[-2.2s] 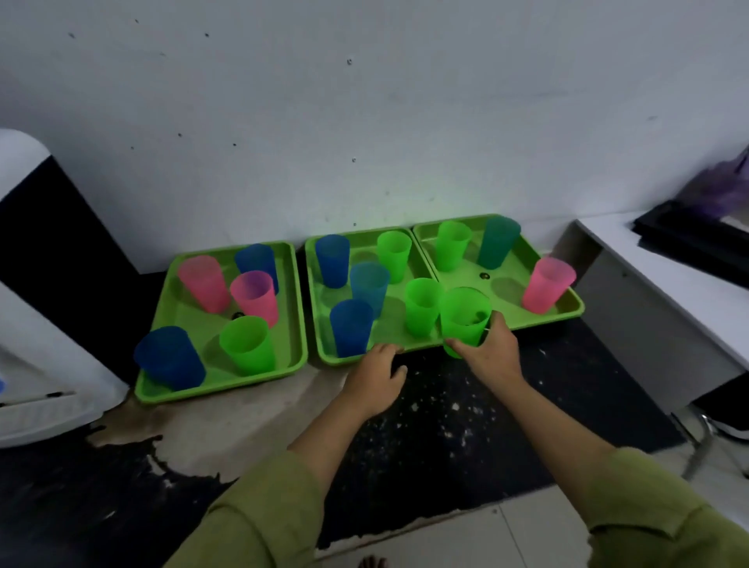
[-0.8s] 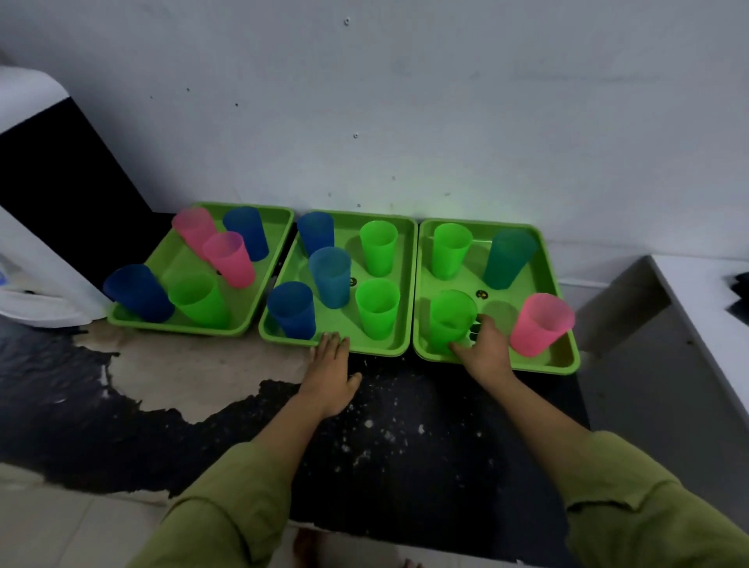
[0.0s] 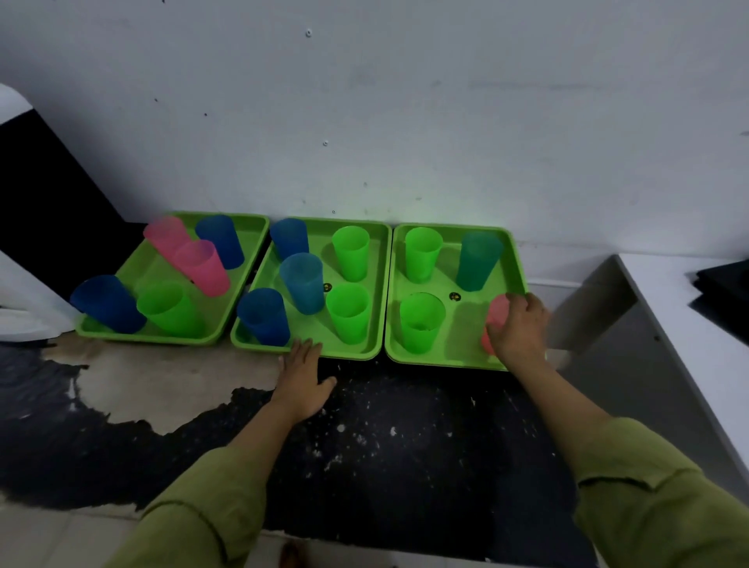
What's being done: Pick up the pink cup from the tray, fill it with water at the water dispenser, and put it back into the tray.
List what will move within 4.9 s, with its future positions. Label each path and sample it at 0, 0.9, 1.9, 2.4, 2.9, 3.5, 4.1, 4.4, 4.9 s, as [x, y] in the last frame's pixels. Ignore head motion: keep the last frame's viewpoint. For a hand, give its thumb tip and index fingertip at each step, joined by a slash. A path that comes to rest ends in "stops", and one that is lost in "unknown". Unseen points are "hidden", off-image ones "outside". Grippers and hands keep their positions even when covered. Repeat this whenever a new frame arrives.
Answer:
pink plastic cup: [497, 324] [357, 288] [100, 300] [39, 336] outside outside outside outside outside
left hand: [332, 374]/[317, 337] [280, 343]/[277, 306] [99, 327]/[91, 299] [18, 358]/[20, 327] outside outside outside outside outside
right hand: [492, 327]/[512, 299] [331, 288]/[369, 250] [49, 254]/[98, 237] [4, 261]/[38, 237] outside/[10, 255] outside/[10, 265] outside/[12, 274] outside/[3, 322] outside

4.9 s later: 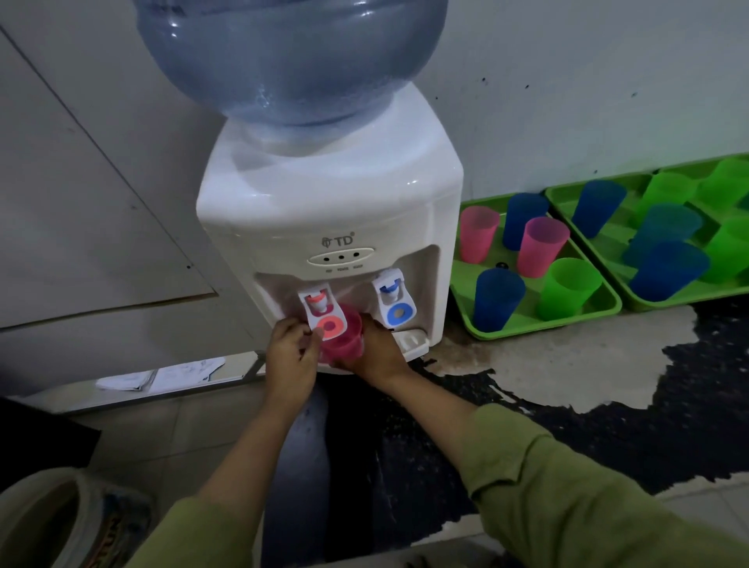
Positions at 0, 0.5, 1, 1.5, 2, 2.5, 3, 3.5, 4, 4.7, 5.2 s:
pink plastic cup: [342, 336] [340, 336] [335, 335] [335, 335] [335, 335] [337, 337] [337, 337] [339, 342] [331, 343] [353, 360] [466, 374]
red and white tap lever: [325, 315] [322, 322] [309, 309] [308, 309] [311, 309] [316, 313] [317, 315] [327, 316] stops
left hand: [317, 330]/[317, 337] [308, 335]/[316, 348] [285, 316]/[301, 322] [285, 310]/[305, 318] [290, 313]/[307, 322] [299, 320]/[309, 332] [297, 322]/[312, 333] [315, 323]/[312, 346] [334, 345]/[297, 322] [379, 374]/[337, 345] [495, 389]/[441, 355]
right hand: [324, 350]/[339, 320] [325, 358]/[339, 323] [320, 363]/[337, 323] [324, 361]/[339, 328] [323, 363]/[341, 325] [322, 362]/[342, 327] [322, 363]/[341, 327] [327, 360]/[343, 324] [329, 357]/[344, 330] [407, 373]/[415, 336] [549, 365]/[545, 327]

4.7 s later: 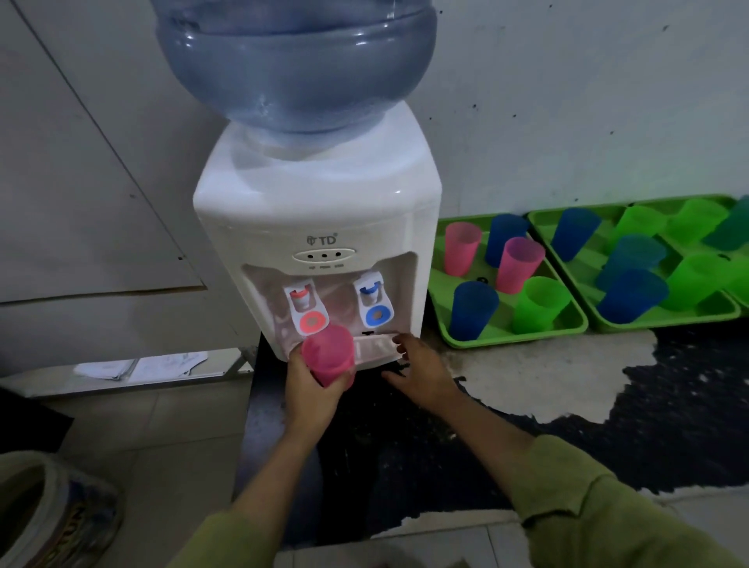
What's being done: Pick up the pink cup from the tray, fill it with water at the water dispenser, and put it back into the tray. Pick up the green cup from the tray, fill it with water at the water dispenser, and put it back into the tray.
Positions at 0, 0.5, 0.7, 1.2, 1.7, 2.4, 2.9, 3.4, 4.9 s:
pink plastic cup: [330, 356] [409, 366] [477, 356] [627, 283] [704, 226] outside outside outside outside
left hand: [354, 372]/[316, 341] [461, 392]/[413, 357] [551, 385]/[502, 350] [740, 298]/[689, 264] outside outside outside outside [686, 272]/[657, 252]
right hand: [382, 373]/[392, 339] [512, 373]/[513, 339] [602, 366]/[600, 331] [739, 297]/[738, 275] outside outside outside outside [700, 287]/[702, 246]

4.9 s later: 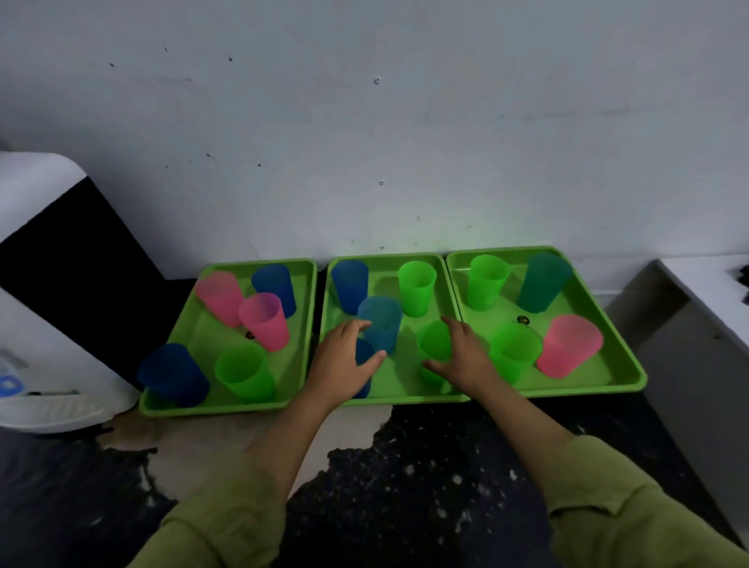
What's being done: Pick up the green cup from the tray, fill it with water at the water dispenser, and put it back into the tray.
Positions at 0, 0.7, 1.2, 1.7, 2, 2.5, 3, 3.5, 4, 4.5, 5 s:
green plastic cup: [437, 353] [409, 339] [285, 399] [108, 429] [54, 435] [32, 410] [48, 401] [44, 401] [52, 398] stops
blue and white tap lever: [7, 381] [7, 381] [7, 381] [7, 381] [7, 381] [7, 381] [7, 381] [7, 381] outside outside outside
left hand: [384, 350]/[369, 323] [417, 374]/[401, 324] [297, 424]/[268, 383] [108, 455]/[88, 418] [47, 455]/[32, 421] [25, 430]/[14, 391] [38, 426]/[32, 382] outside outside outside outside
right hand: [422, 364]/[444, 315] [388, 348]/[423, 293] [316, 371]/[337, 339] [138, 380]/[154, 358] [55, 388]/[88, 347] [30, 379]/[70, 340] [49, 404]/[75, 374] outside/[50, 383] [9, 426]/[62, 381] stops

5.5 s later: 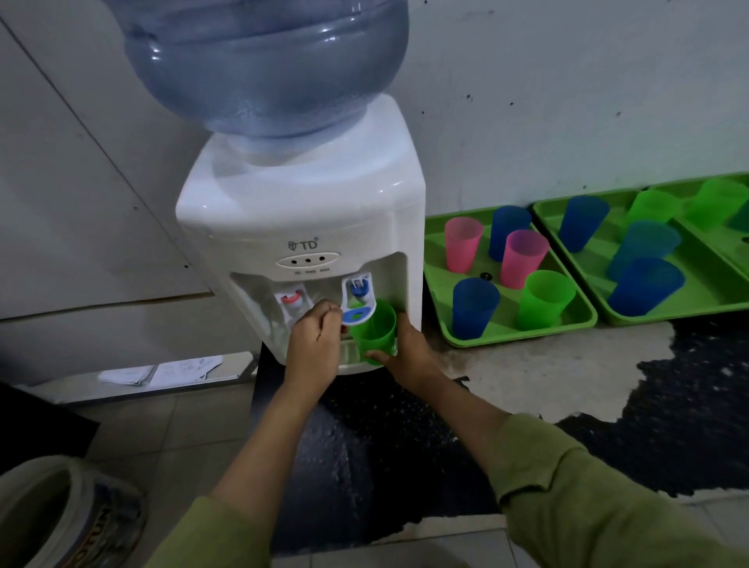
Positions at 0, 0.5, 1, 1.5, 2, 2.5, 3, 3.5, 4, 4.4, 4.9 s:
green plastic cup: [373, 330] [374, 331] [378, 336] [379, 335] [400, 355] [516, 322] [711, 272] [719, 270] [693, 275] stops
blue and white tap lever: [358, 302] [358, 304] [370, 312] [368, 306] stops
left hand: [335, 312]/[344, 328] [340, 316]/[350, 328] [358, 322]/[352, 331] [356, 320]/[354, 325] [352, 346]/[355, 341] [458, 335]/[458, 330] [632, 314]/[620, 306] [659, 328]/[621, 300] [650, 334]/[618, 304] [656, 311]/[611, 284] [653, 312]/[613, 283]
right hand: [365, 354]/[388, 316] [365, 354]/[387, 317] [365, 355]/[385, 319] [363, 357]/[386, 324] [390, 378]/[415, 341] [506, 343]/[533, 308] [710, 291]/[741, 263] [719, 284]/[746, 265] [691, 287]/[720, 271] [712, 294]/[737, 266] [674, 309]/[680, 279]

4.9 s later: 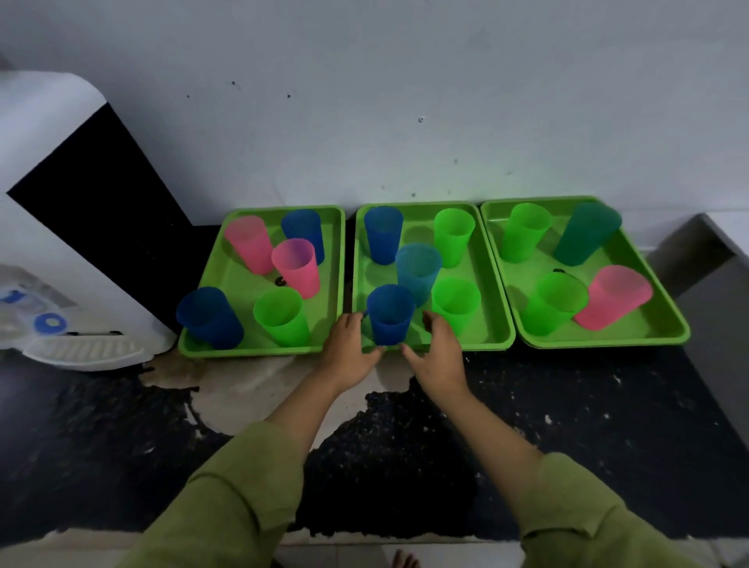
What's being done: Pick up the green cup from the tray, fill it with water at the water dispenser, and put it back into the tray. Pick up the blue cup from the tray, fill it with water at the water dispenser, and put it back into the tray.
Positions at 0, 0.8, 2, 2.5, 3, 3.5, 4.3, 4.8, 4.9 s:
dark blue plastic cup: [390, 314] [317, 317] [26, 370] [24, 343] [15, 346] [38, 334] [25, 334] stops
left hand: [382, 344]/[362, 308] [315, 352]/[295, 306] [30, 381]/[15, 373] [25, 364]/[9, 340] [6, 368]/outside outside outside outside outside
right hand: [399, 345]/[424, 312] [298, 340]/[334, 297] [40, 325]/[90, 286] [74, 355]/[91, 330] [2, 383]/[43, 332] [5, 360]/[44, 320] outside/[31, 321] outside/[31, 326] outside/[35, 328]

